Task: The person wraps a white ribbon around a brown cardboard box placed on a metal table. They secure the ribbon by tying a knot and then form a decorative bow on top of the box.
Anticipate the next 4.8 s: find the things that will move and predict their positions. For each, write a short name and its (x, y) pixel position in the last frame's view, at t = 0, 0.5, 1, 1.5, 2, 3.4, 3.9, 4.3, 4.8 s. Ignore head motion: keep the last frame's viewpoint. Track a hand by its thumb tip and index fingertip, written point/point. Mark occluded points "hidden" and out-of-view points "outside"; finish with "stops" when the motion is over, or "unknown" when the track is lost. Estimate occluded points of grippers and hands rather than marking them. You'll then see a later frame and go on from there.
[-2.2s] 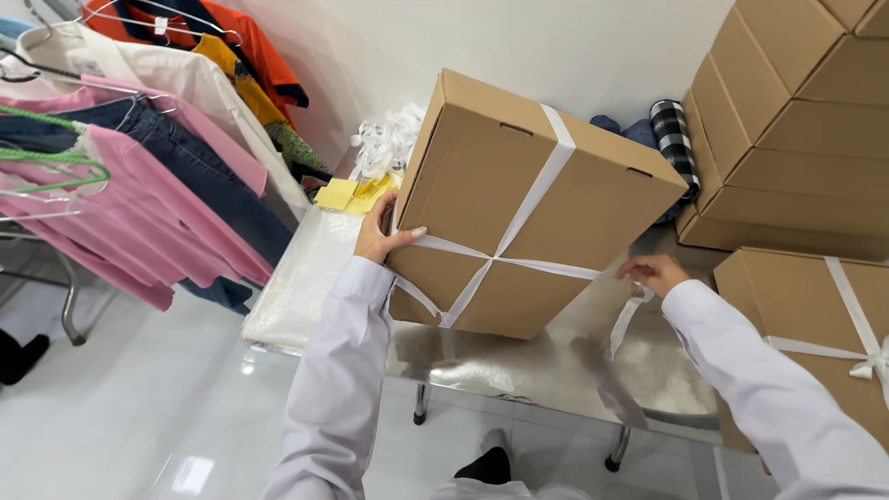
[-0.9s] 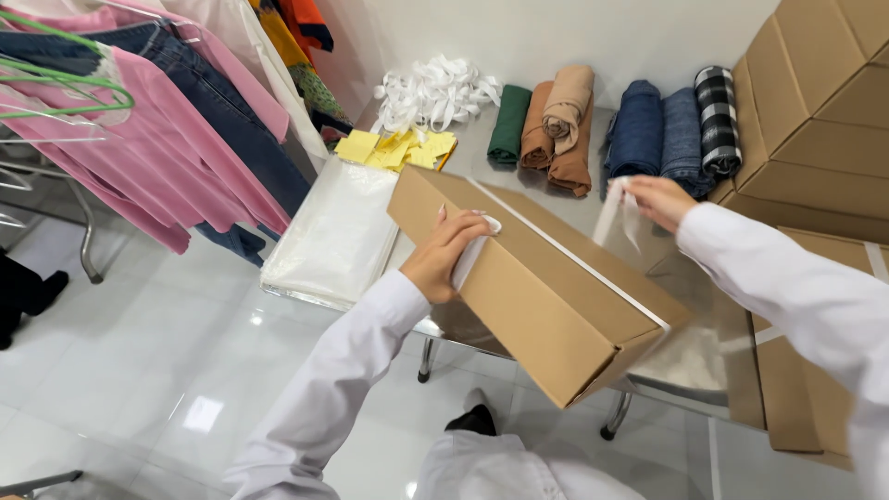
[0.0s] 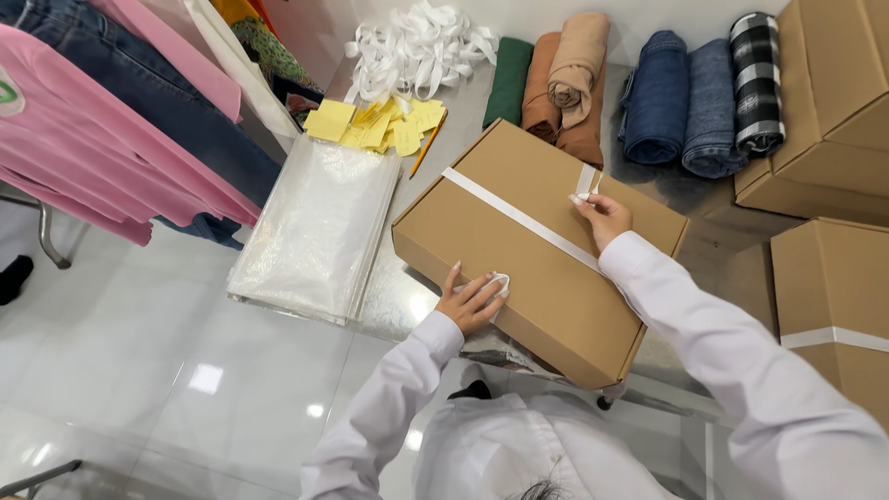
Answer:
white ribbon: (545, 233) (538, 242) (536, 244) (536, 245) (525, 240) (535, 241) (536, 246) (550, 253) (548, 258)
left hand: (493, 306)/(510, 295) (495, 311)/(505, 293) (493, 311)/(474, 298) (510, 299)/(501, 292) (528, 231)/(521, 226) (568, 210)/(562, 213) (569, 200)/(565, 207) (575, 202)/(571, 212) (569, 211)/(566, 216)
right hand: (572, 199)/(580, 195) (563, 214)/(571, 212) (565, 217)/(572, 216) (565, 217)/(570, 215) (568, 219)/(573, 216) (550, 230)/(539, 228) (639, 231)/(668, 231) (669, 223)/(672, 213) (569, 197)/(561, 205)

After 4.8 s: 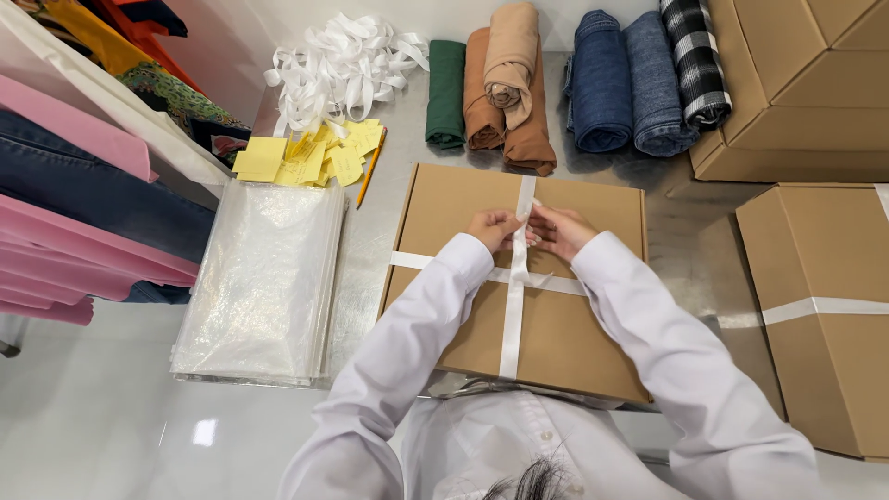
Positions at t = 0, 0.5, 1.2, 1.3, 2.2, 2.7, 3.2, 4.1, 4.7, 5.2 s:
left hand: (533, 218)/(531, 222) (512, 216)/(522, 229) (528, 234)/(526, 222) (528, 236)/(527, 222) (526, 233)/(532, 224) (524, 237)/(530, 227) (491, 245)/(492, 242) (477, 275)/(479, 273) (456, 261)/(454, 261) (496, 277)/(489, 260)
right hand: (530, 203)/(524, 211) (539, 219)/(544, 219) (506, 302)/(505, 296) (537, 256)/(528, 261) (507, 266)/(487, 257) (511, 270)/(503, 265) (535, 272)/(530, 272) (533, 274)/(521, 263) (534, 275)/(517, 278) (534, 276)/(514, 282)

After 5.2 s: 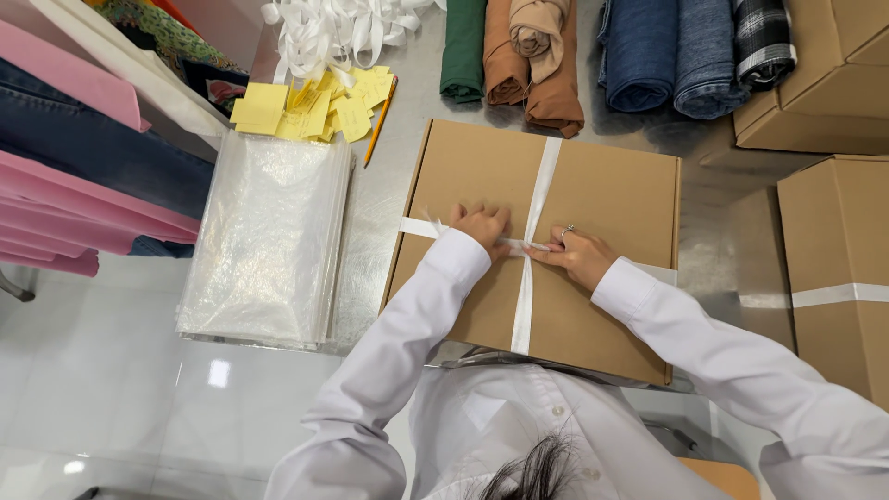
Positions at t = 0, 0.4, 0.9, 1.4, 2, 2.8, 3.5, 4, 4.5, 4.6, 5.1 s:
left hand: (508, 250)/(501, 231) (502, 266)/(488, 245) (518, 246)/(508, 260) (517, 269)/(515, 274) (520, 227)/(517, 226) (522, 295)/(527, 287) (535, 228)/(530, 221) (540, 232)/(534, 220) (536, 221)/(529, 228) (540, 222)/(533, 224) (531, 233)/(527, 227)

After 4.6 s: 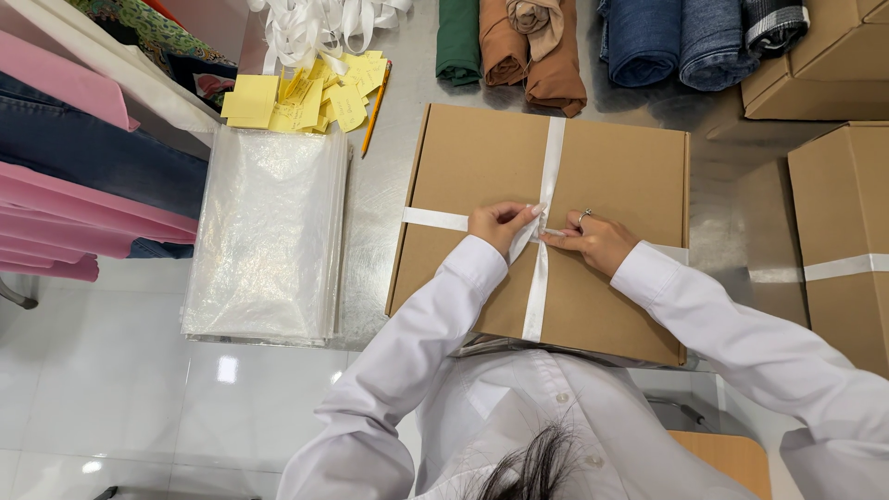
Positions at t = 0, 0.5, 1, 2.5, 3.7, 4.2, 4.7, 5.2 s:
left hand: (546, 208)/(538, 209) (536, 220)/(532, 213) (532, 216)/(527, 213) (532, 228)/(541, 223) stops
right hand: (566, 234)/(544, 243) (565, 236)/(544, 243) (564, 235)/(546, 243) (570, 249)/(575, 219) (561, 208)/(554, 216) (554, 217)/(548, 227) (557, 222)/(548, 219) (556, 226)/(550, 207)

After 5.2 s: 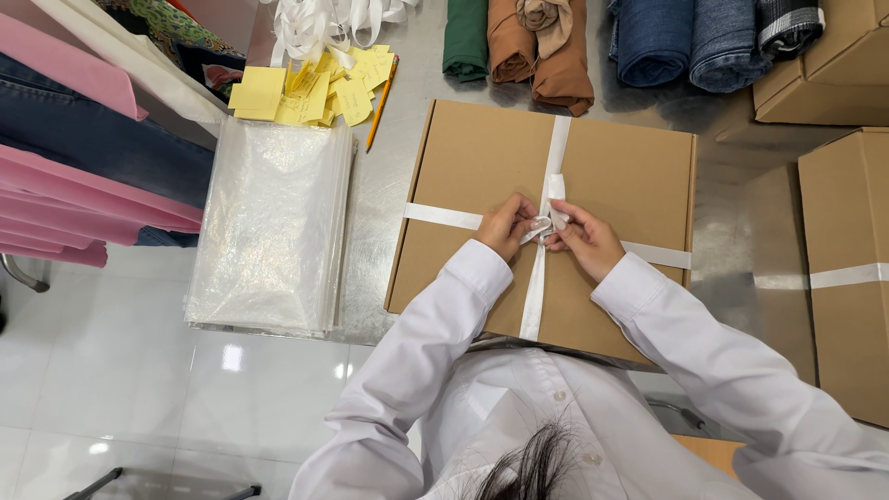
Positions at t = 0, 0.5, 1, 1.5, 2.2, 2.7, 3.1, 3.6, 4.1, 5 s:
left hand: (537, 221)/(534, 214) (548, 230)/(547, 220) (551, 228)/(548, 218) (546, 229)/(552, 219) (544, 222)/(542, 220) (544, 223)/(544, 215) stops
right hand: (558, 222)/(553, 203) (558, 206)/(561, 193) (555, 206)/(567, 190) (554, 233)/(553, 227) (548, 216)/(554, 217) (554, 206)/(558, 211) (548, 219)/(555, 217) (560, 205)/(556, 218) (552, 215)/(555, 217) (546, 198)/(551, 206)

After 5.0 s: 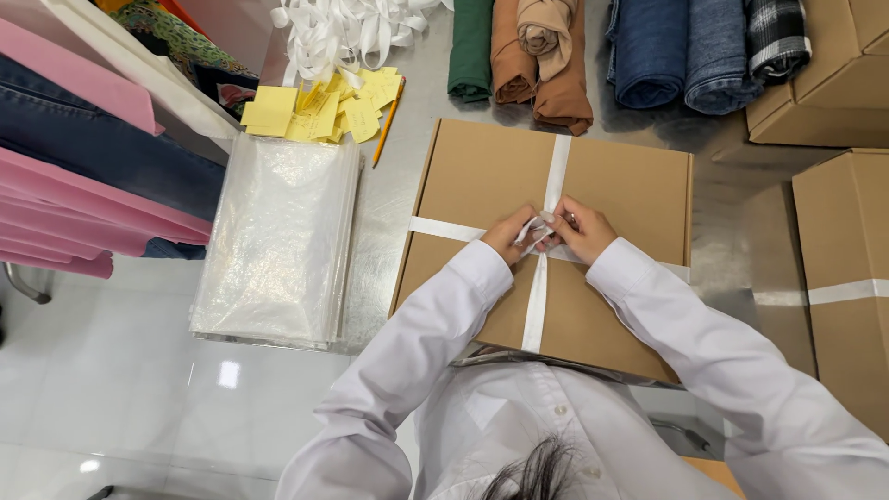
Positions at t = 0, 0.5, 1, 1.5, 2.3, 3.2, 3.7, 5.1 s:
right hand: (546, 216)/(551, 224) (543, 217)/(548, 225) (542, 215)/(546, 227) (544, 214)/(550, 226) (551, 216)/(554, 225) (551, 218)/(554, 229) (553, 218)/(555, 227) (543, 236)/(545, 238)

